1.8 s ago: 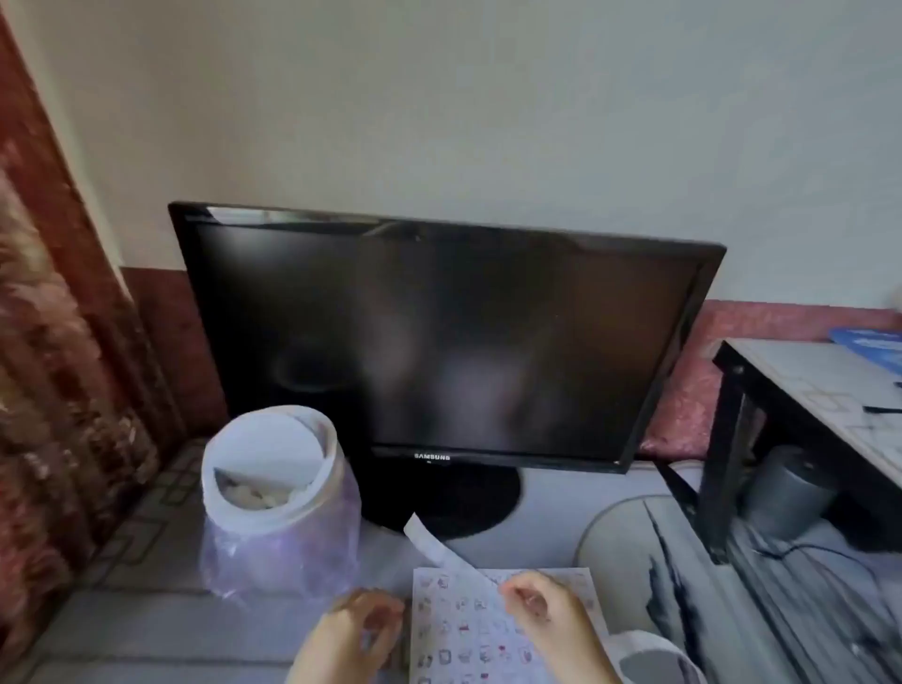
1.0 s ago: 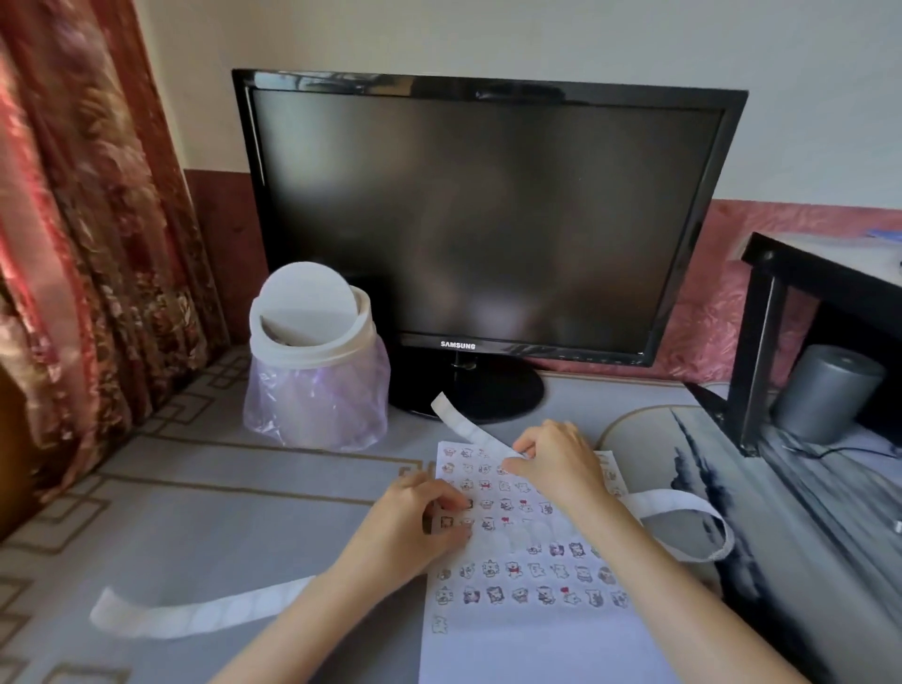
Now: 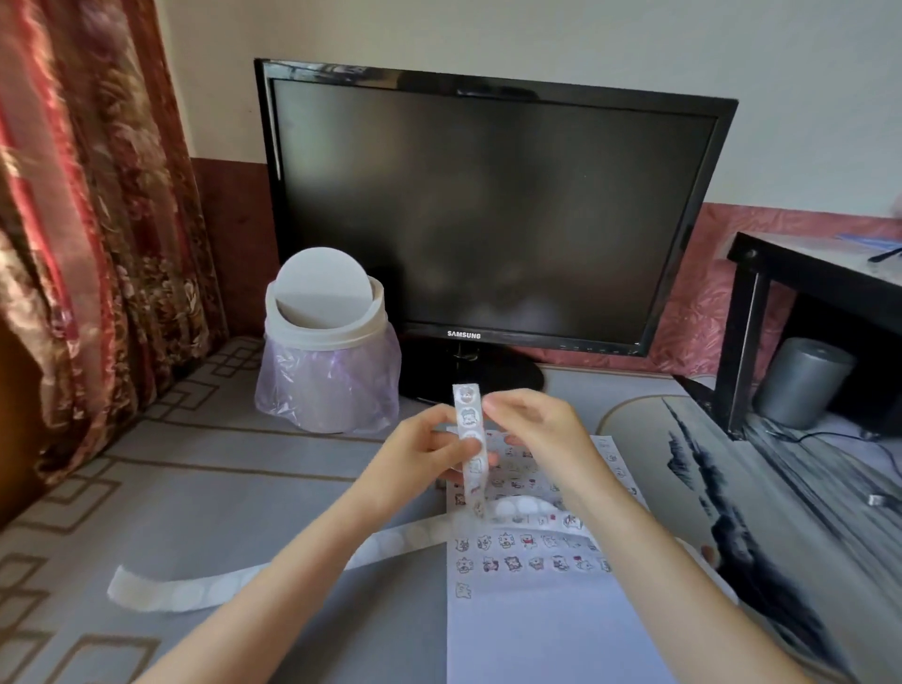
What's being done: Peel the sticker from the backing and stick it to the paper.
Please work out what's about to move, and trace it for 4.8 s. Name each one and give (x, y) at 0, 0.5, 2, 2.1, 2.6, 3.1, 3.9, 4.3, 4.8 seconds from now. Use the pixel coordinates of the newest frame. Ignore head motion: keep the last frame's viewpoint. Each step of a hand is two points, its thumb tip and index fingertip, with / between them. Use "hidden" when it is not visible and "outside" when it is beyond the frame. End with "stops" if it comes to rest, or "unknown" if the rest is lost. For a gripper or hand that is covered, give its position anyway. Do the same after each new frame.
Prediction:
long white sticker backing strip: (475, 472) (470, 487) (500, 532) (492, 523) (500, 524) (457, 537) (463, 528) (459, 527) (455, 534)
round cartoon sticker: hidden hidden hidden hidden (435, 443) (459, 423) (479, 426) (478, 429) (475, 437)
round cartoon sticker with red heart: hidden hidden hidden hidden (460, 476) (461, 445) (476, 445) (475, 448) (472, 454)
round cartoon sticker: hidden hidden hidden hidden (479, 501) (460, 475) (474, 471) (471, 473) (466, 480)
round cartoon sticker: hidden hidden hidden hidden (498, 521) (458, 500) (469, 494) (466, 494) (461, 500)
left hand: (479, 441)/(483, 432) (478, 452)/(479, 446) (429, 491)/(415, 457) (444, 491)/(427, 448) (414, 406)/(431, 420) (476, 454)/(466, 438) (482, 450)/(487, 429) (481, 453)/(488, 433) (476, 461)/(481, 440)
right hand: (484, 402)/(478, 400) (485, 410)/(478, 407) (425, 465)/(418, 443) (418, 472)/(416, 462) (452, 451)/(450, 451) (464, 429)/(463, 415) (485, 427)/(486, 420) (484, 433)/(487, 428) (480, 440)/(482, 434)

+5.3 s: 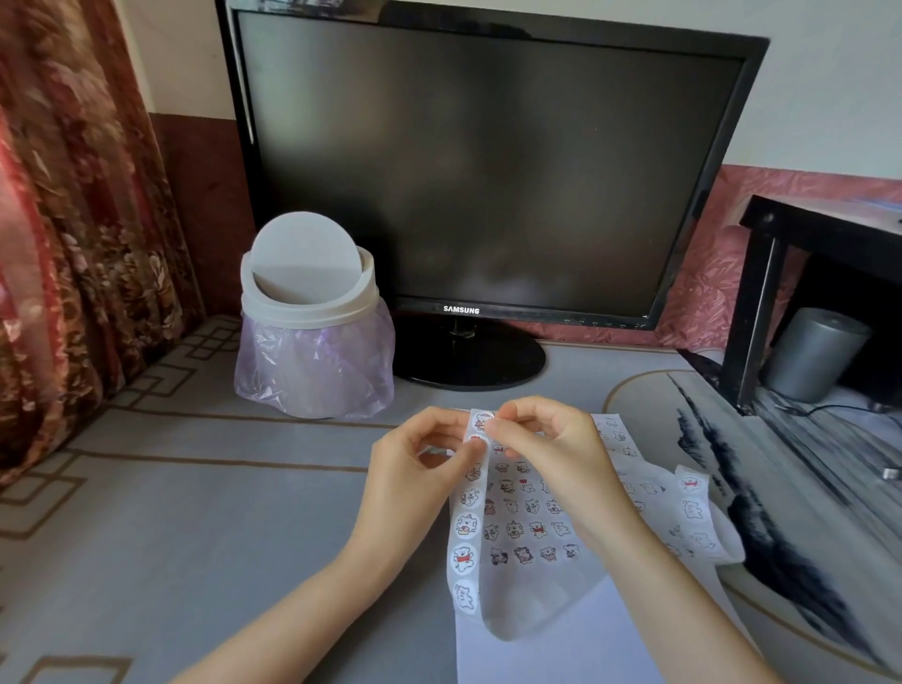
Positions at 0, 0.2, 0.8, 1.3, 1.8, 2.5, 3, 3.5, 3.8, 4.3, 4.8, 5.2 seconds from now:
long white sticker backing strip: (465, 536) (464, 535) (474, 544) (471, 538) (458, 517) (491, 501) (544, 441) stops
round cartoon sticker: (481, 423) (483, 423) (489, 428) (489, 432) (579, 584) (576, 465) (506, 591) (500, 591) stops
round cartoon sticker: (471, 472) (470, 471) (479, 478) (464, 474) (451, 470) hidden hidden hidden hidden hidden hidden hidden
left hand: (483, 442)/(485, 429) (482, 438)/(484, 431) (487, 445)/(488, 439) (470, 441)/(477, 436) (445, 420)/(442, 423) (450, 411)/(455, 414) (482, 463)/(477, 468) stops
right hand: (485, 423)/(488, 425) (488, 425)/(485, 428) (490, 422)/(489, 424) (495, 433)/(491, 438) (582, 590)/(562, 554) (580, 468)/(575, 449) (502, 582)/(505, 586) (497, 582)/(499, 584) (497, 577)/(498, 583) (496, 577)/(500, 583) (495, 577)/(496, 575) (493, 578)/(494, 567)

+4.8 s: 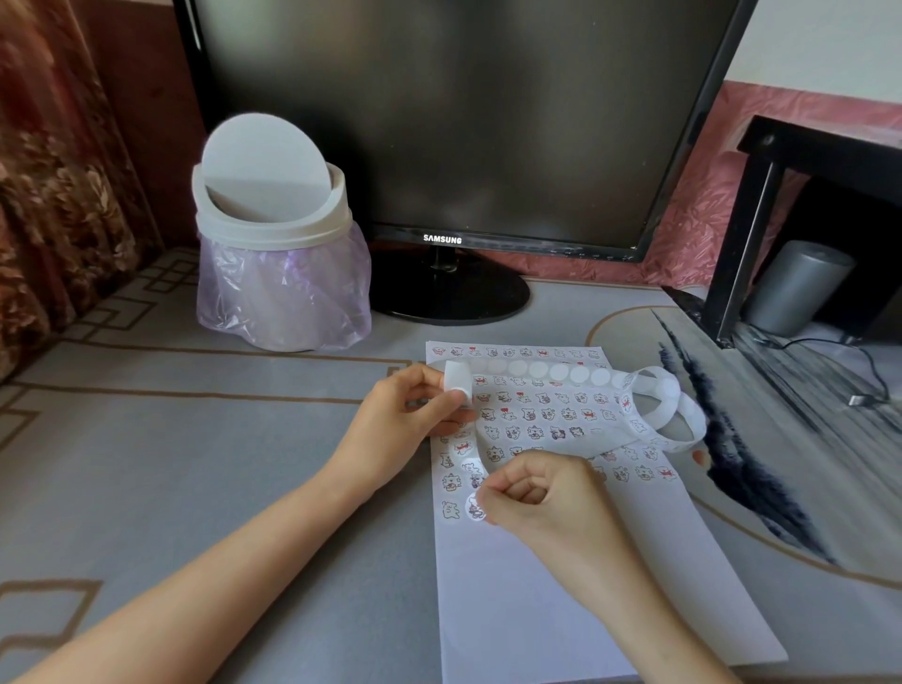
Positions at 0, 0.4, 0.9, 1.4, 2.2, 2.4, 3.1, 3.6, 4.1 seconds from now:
long white sticker backing strip: (527, 369) (526, 370) (526, 371) (527, 370) (467, 456) (469, 458) (476, 459) (476, 452) (480, 434)
round cartoon sticker with red heart: hidden hidden hidden hidden hidden hidden (466, 381) (476, 377) (504, 501)
round cartoon sticker: hidden hidden hidden hidden (463, 422) (465, 425) (464, 411) (464, 402) hidden
round cartoon sticker: hidden hidden hidden hidden (464, 445) (468, 449) (469, 433) (468, 424) hidden
left hand: (463, 394)/(459, 400) (463, 395)/(461, 401) (462, 394)/(459, 402) (463, 393)/(459, 401) (454, 374)/(459, 381) (453, 371)/(462, 383) (454, 373)/(469, 390) (444, 369)/(456, 386) (446, 371)/(457, 386)
right hand: (475, 498)/(476, 496) (474, 499)/(475, 489) (477, 498)/(485, 497) (469, 489)/(492, 481) (481, 372)/(478, 368) (464, 375)/(461, 370) (468, 378)/(469, 376) (479, 376)/(485, 376) (503, 495)/(511, 501)

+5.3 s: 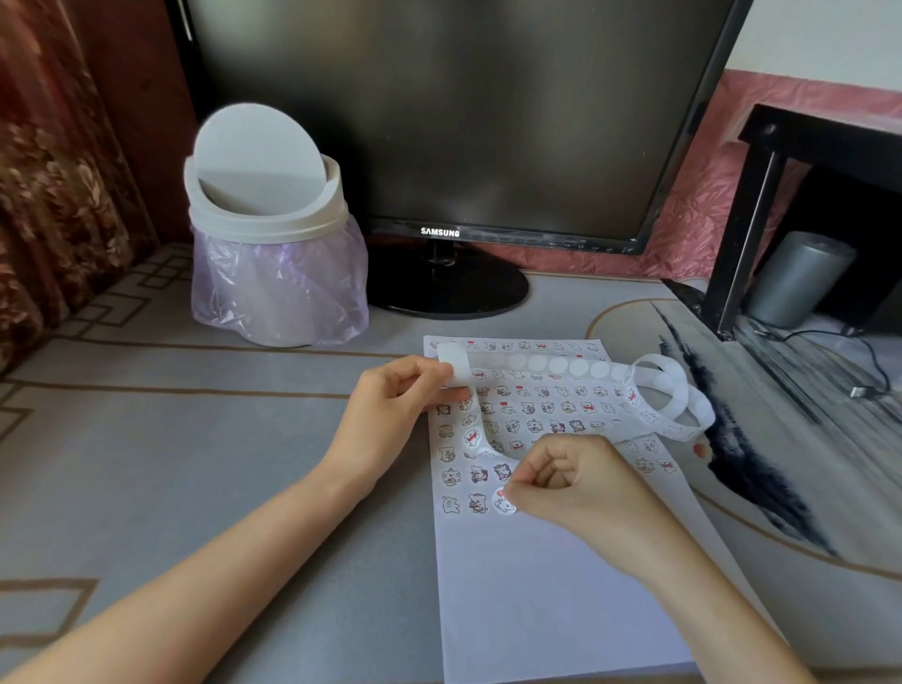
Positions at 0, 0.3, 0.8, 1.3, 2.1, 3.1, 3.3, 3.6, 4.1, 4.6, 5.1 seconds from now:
long white sticker backing strip: (475, 432) (474, 431) (475, 427) (475, 428) (475, 441) (486, 434) (487, 434) (492, 435) (493, 442) (480, 432) (478, 406)
round cartoon sticker: hidden hidden hidden hidden (464, 390) (473, 375) (476, 377) (477, 382) (481, 389) (537, 523) (529, 450)
round cartoon sticker: hidden hidden hidden hidden (471, 419) (478, 400) (480, 401) (482, 406) (485, 410) (476, 409) (476, 410)
left hand: (449, 368)/(464, 381) (449, 367)/(466, 382) (451, 368)/(467, 384) (451, 367)/(467, 384) (444, 350)/(460, 370) (462, 371)/(467, 374) stops
right hand: (501, 494)/(514, 495) (499, 494)/(510, 495) (498, 479)/(518, 474) (489, 500)/(517, 477) (469, 399)/(484, 383) (477, 371)/(476, 364) (479, 372)/(478, 365) (478, 380)/(481, 376) (481, 387)/(488, 388) (531, 520)/(539, 516) (531, 446)/(537, 446)

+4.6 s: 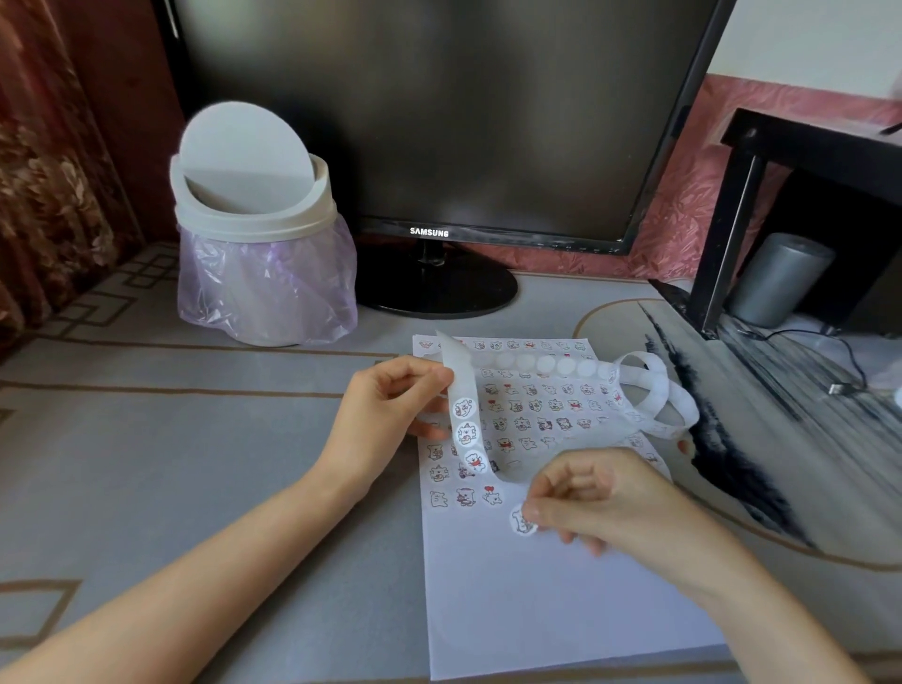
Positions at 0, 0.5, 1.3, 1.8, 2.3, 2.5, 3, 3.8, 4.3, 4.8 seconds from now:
long white sticker backing strip: (468, 430) (465, 404) (472, 409) (471, 409) (471, 410) (470, 411) (471, 410) (472, 408) (468, 379) (491, 419)
round cartoon sticker: (523, 519) (516, 447) (514, 491) stops
round cartoon sticker: (464, 408) (464, 409) (470, 424) (471, 426) (471, 426) (470, 427) (469, 427) (470, 425) (475, 405) (486, 393)
left hand: (447, 374)/(454, 385) (449, 372)/(456, 384) (458, 385)/(466, 399) (458, 386)/(465, 401) (458, 388)/(464, 403) (458, 387)/(464, 403) (457, 386)/(464, 402) (459, 385)/(465, 402) (453, 368)/(467, 392) (476, 403)/(482, 400)
right hand: (518, 516)/(525, 512) (518, 443)/(524, 443) (511, 485)/(521, 483) (512, 486)/(520, 485) (511, 487)/(518, 484) (513, 483)/(523, 468) (508, 464)/(526, 467) (511, 464)/(520, 468) (480, 408)/(483, 396) (491, 394)/(490, 381)

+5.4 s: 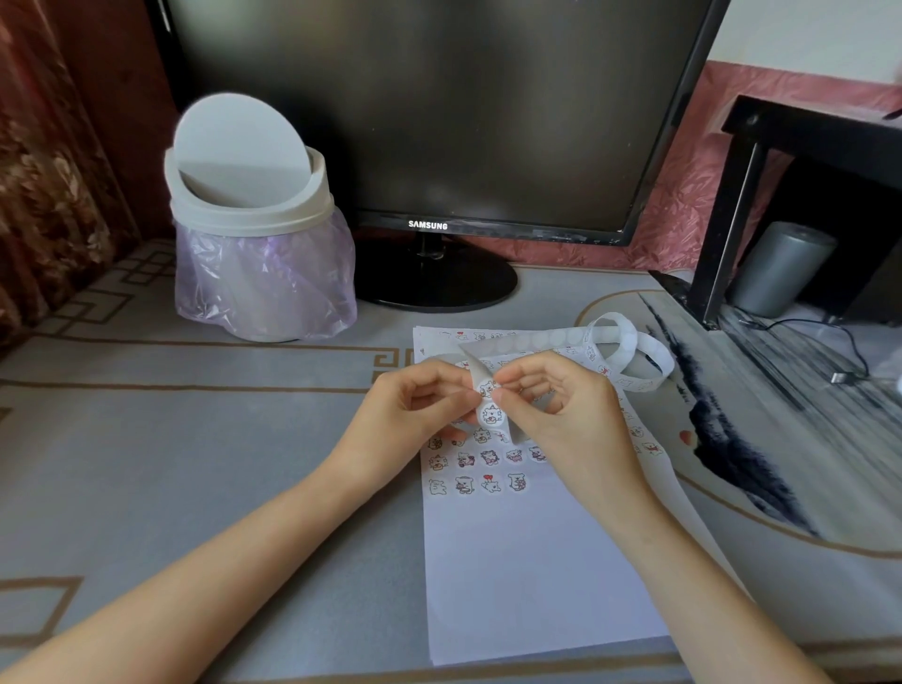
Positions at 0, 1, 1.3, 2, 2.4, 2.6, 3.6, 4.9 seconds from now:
long white sticker backing strip: (492, 415) (485, 411) (484, 402) (483, 404) (483, 405) (482, 406) (483, 408) (478, 392)
round cartoon sticker: (488, 391) (485, 396) (519, 421) (544, 479) stops
left hand: (475, 398)/(479, 395) (467, 378)/(475, 397) (467, 384)/(474, 403) (467, 387)/(474, 403) (467, 386)/(476, 403) (467, 387)/(474, 404) (469, 389)/(474, 408) (463, 376)/(470, 398)
right hand: (491, 391)/(492, 380) (489, 399)/(491, 398) (520, 418)/(528, 417) (539, 473)/(546, 472) (536, 475)/(546, 474) (537, 475)/(546, 474) (532, 462)/(550, 455) (490, 412)/(502, 404)

